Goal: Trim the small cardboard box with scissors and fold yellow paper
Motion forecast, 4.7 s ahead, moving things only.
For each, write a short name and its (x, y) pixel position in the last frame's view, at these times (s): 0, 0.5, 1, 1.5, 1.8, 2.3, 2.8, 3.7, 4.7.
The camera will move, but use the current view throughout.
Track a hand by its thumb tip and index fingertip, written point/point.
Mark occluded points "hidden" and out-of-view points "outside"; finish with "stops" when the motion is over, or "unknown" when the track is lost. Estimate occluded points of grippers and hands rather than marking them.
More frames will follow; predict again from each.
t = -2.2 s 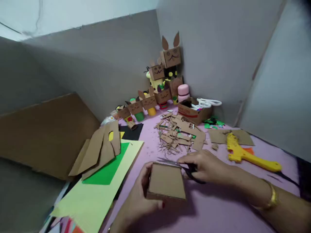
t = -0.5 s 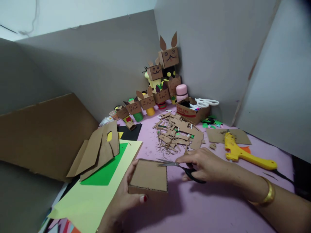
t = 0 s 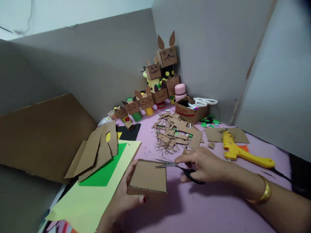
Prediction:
small cardboard box: (148, 180) (146, 174) (161, 173) (176, 202) (177, 201) (164, 168) (161, 174) (156, 168) (117, 169)
black-handled scissors: (178, 165) (178, 161) (180, 163) (180, 164) (175, 162) (181, 155) (174, 171) (177, 163) (152, 168)
left hand: (145, 197)/(141, 161) (146, 184)/(137, 156) (133, 171)/(148, 157) (155, 191)/(162, 167) (150, 198)/(161, 163) (157, 176)/(151, 156) (163, 181)/(148, 157) (156, 180)/(143, 156) (110, 172)/(101, 170)
right hand: (181, 181)/(177, 168) (177, 180)/(170, 160) (177, 186)/(168, 152) (176, 181)/(167, 154) (172, 175)/(165, 158) (177, 176)/(171, 150) (173, 191)/(165, 164) (171, 174)/(166, 151) (154, 175)/(146, 168)

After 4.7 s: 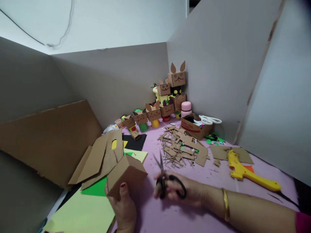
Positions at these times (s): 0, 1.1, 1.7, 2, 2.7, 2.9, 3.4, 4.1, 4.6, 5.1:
small cardboard box: (126, 177) (157, 182) (162, 187) (161, 187) (160, 187) (160, 187) (165, 190) (166, 193) (166, 193) (151, 178)
black-handled scissors: (164, 178) (179, 167) (182, 172) (183, 173) (183, 173) (183, 173) (182, 175) stops
left hand: (121, 179)/(110, 177) (158, 193)/(142, 170) (163, 199)/(148, 172) (161, 199)/(149, 172) (159, 198)/(146, 172) (160, 198)/(147, 172) (166, 203)/(151, 173) (166, 211)/(152, 175) (168, 211)/(154, 175) (151, 190)/(140, 172)
right hand: (168, 185)/(157, 179) (175, 174)/(171, 160) (187, 183)/(180, 174) (187, 182)/(182, 176) (187, 181)/(180, 175) (188, 181)/(181, 176) (186, 184)/(181, 179) (187, 183)/(179, 178) (188, 183)/(179, 180) (186, 183)/(175, 173)

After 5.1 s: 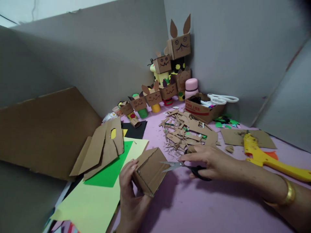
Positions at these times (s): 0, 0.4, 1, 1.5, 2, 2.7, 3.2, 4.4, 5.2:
small cardboard box: (151, 171) (149, 170) (155, 173) (156, 174) (158, 176) (160, 177) (162, 177) (143, 172) (159, 162)
black-handled scissors: (185, 166) (183, 173) (187, 171) (187, 175) (187, 178) (188, 179) (186, 180) (180, 174) (181, 161)
left hand: (152, 183)/(136, 167) (151, 182)/(134, 166) (158, 183)/(141, 160) (159, 183)/(142, 159) (160, 186)/(144, 160) (161, 187)/(145, 160) (165, 190)/(147, 162) (148, 180)/(138, 168) (152, 182)/(156, 171)
right hand: (192, 174)/(178, 164) (193, 173)/(176, 169) (197, 177)/(180, 169) (199, 177)/(181, 174) (200, 179)/(182, 177) (199, 179)/(184, 178) (191, 186)/(183, 179) (175, 193)/(174, 179) (177, 176)/(174, 161)

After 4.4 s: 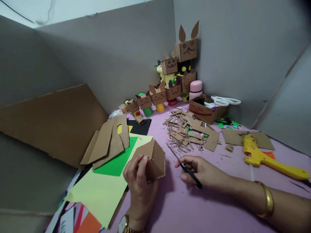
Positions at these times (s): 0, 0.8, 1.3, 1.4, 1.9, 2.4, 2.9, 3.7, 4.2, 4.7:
small cardboard box: (150, 161) (164, 154) (168, 174) (166, 173) (159, 175) (159, 173) (160, 174) (159, 174) (159, 174) (161, 176)
black-handled scissors: (183, 165) (184, 154) (182, 157) (182, 159) (188, 159) (187, 161) (187, 161) (188, 163) stops
left hand: (152, 169)/(147, 155) (156, 171)/(161, 161) (174, 185)/(153, 151) (170, 182)/(154, 153) (162, 177)/(153, 156) (163, 179)/(154, 155) (164, 180)/(154, 156) (165, 185)/(153, 156) (161, 188)/(152, 156) (165, 192)/(155, 157)
right hand: (177, 180)/(177, 170) (179, 166)/(177, 154) (184, 172)/(174, 162) (183, 174)/(173, 161) (194, 173)/(184, 159) (192, 176)/(184, 162) (191, 174)/(184, 162) (193, 177)/(187, 166) stops

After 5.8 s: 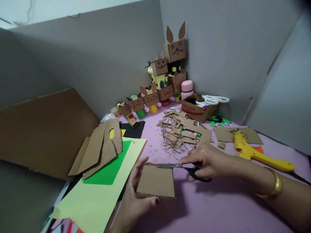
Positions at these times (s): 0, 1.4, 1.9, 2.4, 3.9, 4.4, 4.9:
small cardboard box: (156, 184) (161, 186) (162, 185) (162, 186) (166, 188) (168, 190) (171, 192)
left hand: (159, 200)/(147, 160) (164, 207)/(152, 166) (166, 205)/(152, 165) (166, 208)/(152, 166) (169, 214)/(150, 160) (173, 215)/(153, 161) (176, 217)/(154, 160)

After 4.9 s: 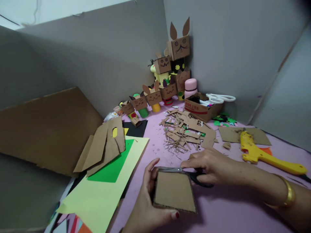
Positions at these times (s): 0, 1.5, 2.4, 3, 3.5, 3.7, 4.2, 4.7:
small cardboard box: (174, 192) (175, 194) (171, 188) (168, 184) (165, 182) (166, 181) (161, 181) (162, 181)
black-handled scissors: (185, 171) (186, 173) (182, 172) (178, 166) (185, 166) (185, 166) (187, 164) (188, 166)
left hand: (179, 218)/(157, 159) (180, 221)/(156, 159) (166, 192)/(154, 154) (160, 197)/(153, 156) (171, 203)/(157, 166) (171, 201)/(158, 166) (165, 199)/(155, 164) (167, 200)/(156, 165)
right hand: (195, 177)/(181, 173) (193, 188)/(184, 178) (192, 183)/(186, 181) (192, 175)/(183, 176) (192, 178)/(185, 171) (195, 172)/(188, 172) (195, 177)/(188, 169) (196, 176)/(191, 173)

